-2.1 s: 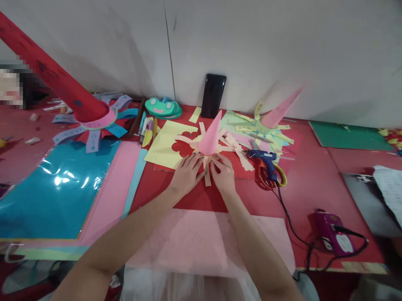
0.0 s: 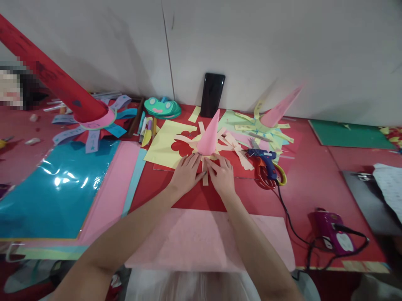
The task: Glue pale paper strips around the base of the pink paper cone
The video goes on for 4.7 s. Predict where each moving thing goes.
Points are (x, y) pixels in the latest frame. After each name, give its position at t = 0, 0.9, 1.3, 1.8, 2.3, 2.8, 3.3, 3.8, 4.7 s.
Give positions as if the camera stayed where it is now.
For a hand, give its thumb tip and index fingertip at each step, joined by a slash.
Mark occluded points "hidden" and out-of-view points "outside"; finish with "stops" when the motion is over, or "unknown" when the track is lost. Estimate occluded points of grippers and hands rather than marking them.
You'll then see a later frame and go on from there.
left hand: (204, 170)/(202, 157) (202, 171)/(201, 158) (204, 170)/(202, 157) (205, 169)/(202, 156) (199, 164)/(202, 155) (206, 175)/(207, 163) (204, 179)/(206, 165) (205, 180)/(205, 164) (204, 176)/(205, 162)
right hand: (210, 165)/(205, 158) (209, 168)/(203, 159) (213, 165)/(207, 156) (218, 160)/(215, 156) (217, 162)/(213, 159) (216, 162)/(210, 158) (211, 163)/(204, 159) (214, 168)/(205, 159) (214, 168)/(206, 158)

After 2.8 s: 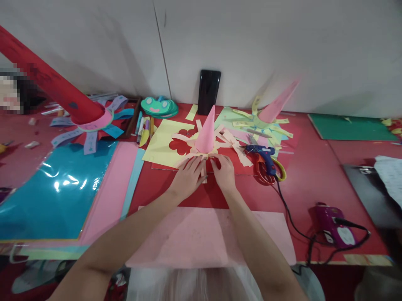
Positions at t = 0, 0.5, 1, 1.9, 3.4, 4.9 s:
left hand: (204, 173)/(205, 160) (203, 177)/(204, 163) (203, 178)/(203, 162) (203, 174)/(204, 160) (205, 176)/(203, 159) (215, 116)/(208, 117)
right hand: (214, 159)/(208, 156) (209, 161)/(203, 157) (212, 166)/(203, 157) (212, 166)/(205, 156) (208, 166)/(203, 157) (229, 164)/(222, 156)

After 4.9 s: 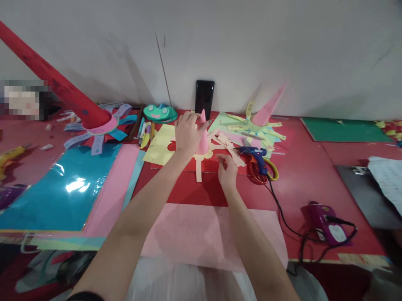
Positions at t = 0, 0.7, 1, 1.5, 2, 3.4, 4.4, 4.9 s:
pink paper cone with yellow base: (202, 136) (190, 114) (187, 132) (189, 130) (193, 134) stops
blue hot glue gun: (256, 156) (256, 156) (256, 156) (256, 156) (256, 156) (257, 154) (261, 144) (258, 147)
pale paper strip: (199, 171) (203, 142) (205, 159) (207, 153) (209, 153) (213, 157) stops
left hand: (207, 120)/(201, 120) (195, 95)/(195, 91) (191, 110)/(188, 112) (191, 110)/(189, 111) (197, 117)/(194, 117) (202, 179)/(207, 174) (175, 166)/(179, 159) (182, 163)/(184, 154)
right hand: (223, 164)/(216, 157) (222, 163)/(215, 157) (222, 163)/(215, 158) (212, 161)/(210, 157) (220, 160)/(213, 158) (259, 157)/(260, 161) (262, 154)/(261, 156) (255, 152)/(258, 155)

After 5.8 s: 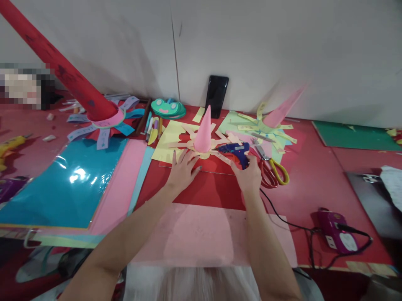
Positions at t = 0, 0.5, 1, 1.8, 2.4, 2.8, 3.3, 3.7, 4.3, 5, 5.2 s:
blue hot glue gun: (237, 151) (227, 153) (226, 152) (231, 153) (233, 151) (231, 153) (232, 154) (245, 154) (267, 154) stops
right hand: (232, 162)/(243, 157) (227, 164)/(233, 157) (228, 164)/(232, 156) (227, 163)/(237, 157) (228, 160)/(234, 161) stops

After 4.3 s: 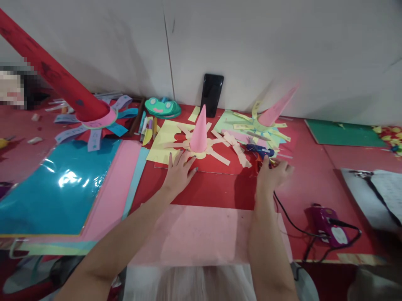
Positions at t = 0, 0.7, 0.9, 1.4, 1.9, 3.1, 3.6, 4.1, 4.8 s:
pale paper strip: hidden (240, 155) (241, 155) (244, 152) (198, 166) (197, 167) (204, 163) (214, 161) (214, 168)
left hand: (194, 167)/(195, 158) (194, 167)/(194, 158) (194, 167)/(195, 158) (194, 166)/(195, 156) (199, 164)/(198, 172) (187, 155)/(187, 163) (198, 166)/(197, 171) (206, 173)/(204, 178) (208, 178)/(208, 181)
right hand: (267, 155)/(268, 158) (246, 161)/(245, 160) (245, 160)/(245, 161) (245, 157)/(246, 160) (202, 171)/(205, 174) (205, 173)/(205, 178) (221, 162)/(221, 156) (205, 170)/(202, 179) (222, 163)/(219, 170)

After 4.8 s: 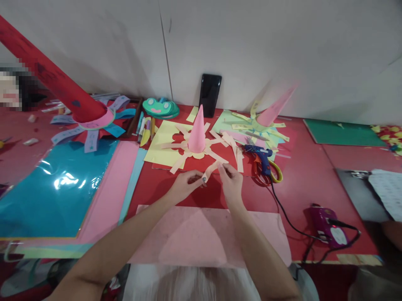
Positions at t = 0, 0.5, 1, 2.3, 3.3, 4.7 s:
pale paper strip: (212, 169) (208, 173) (206, 169) (201, 169) (201, 170) (201, 165)
left hand: (206, 179)/(206, 182) (205, 178)/(204, 180) (204, 176)/(201, 180) (194, 170)/(196, 158) (193, 170)/(196, 159) (202, 177)/(199, 179)
right hand: (220, 163)/(217, 171) (216, 165)/(215, 173) (211, 166)/(209, 168) (203, 161)/(203, 165) (206, 160)/(204, 161) (206, 156)/(205, 161)

